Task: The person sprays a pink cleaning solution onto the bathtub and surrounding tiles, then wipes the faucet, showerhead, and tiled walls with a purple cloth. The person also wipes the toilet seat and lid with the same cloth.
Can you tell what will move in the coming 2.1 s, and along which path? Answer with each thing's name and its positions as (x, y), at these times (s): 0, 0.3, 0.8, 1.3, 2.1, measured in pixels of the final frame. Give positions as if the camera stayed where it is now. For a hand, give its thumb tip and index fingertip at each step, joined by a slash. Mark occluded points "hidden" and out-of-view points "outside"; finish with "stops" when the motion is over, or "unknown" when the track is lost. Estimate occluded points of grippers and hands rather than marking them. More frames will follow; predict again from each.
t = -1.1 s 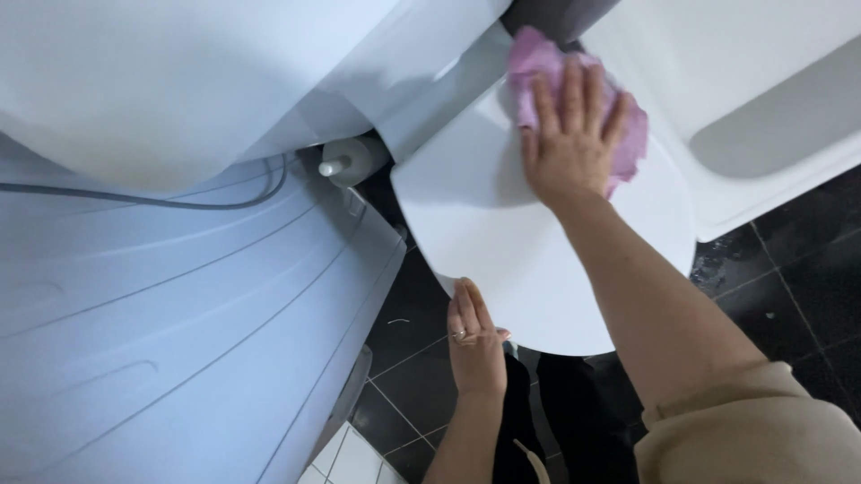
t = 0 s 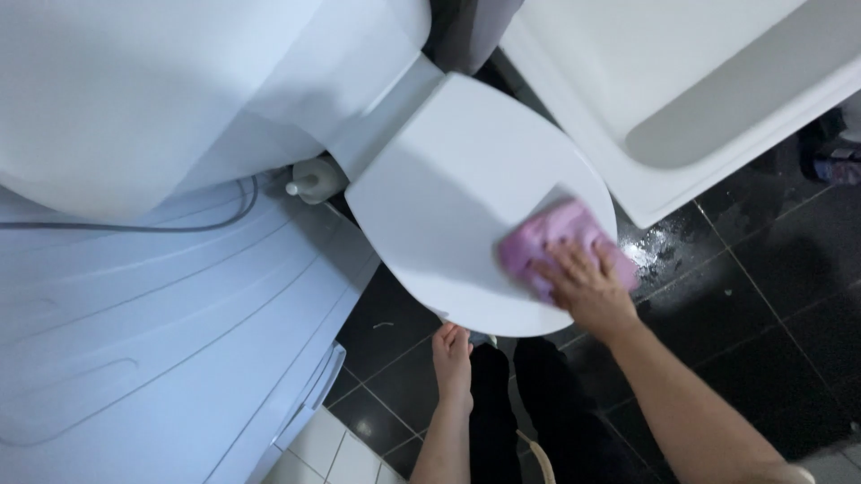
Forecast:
purple cloth: (562, 246) (602, 228) (528, 354) (701, 347) outside
white toilet lid: (478, 208) (477, 209) (475, 209) (488, 239) (483, 232)
left hand: (459, 328)/(452, 324) (485, 335)/(494, 331) (488, 339)/(489, 331) (464, 374)/(475, 375) (466, 363)/(480, 368)
right hand: (585, 287)/(532, 263) (591, 259)/(616, 224) (530, 391)/(508, 353) (724, 377)/(751, 334) outside

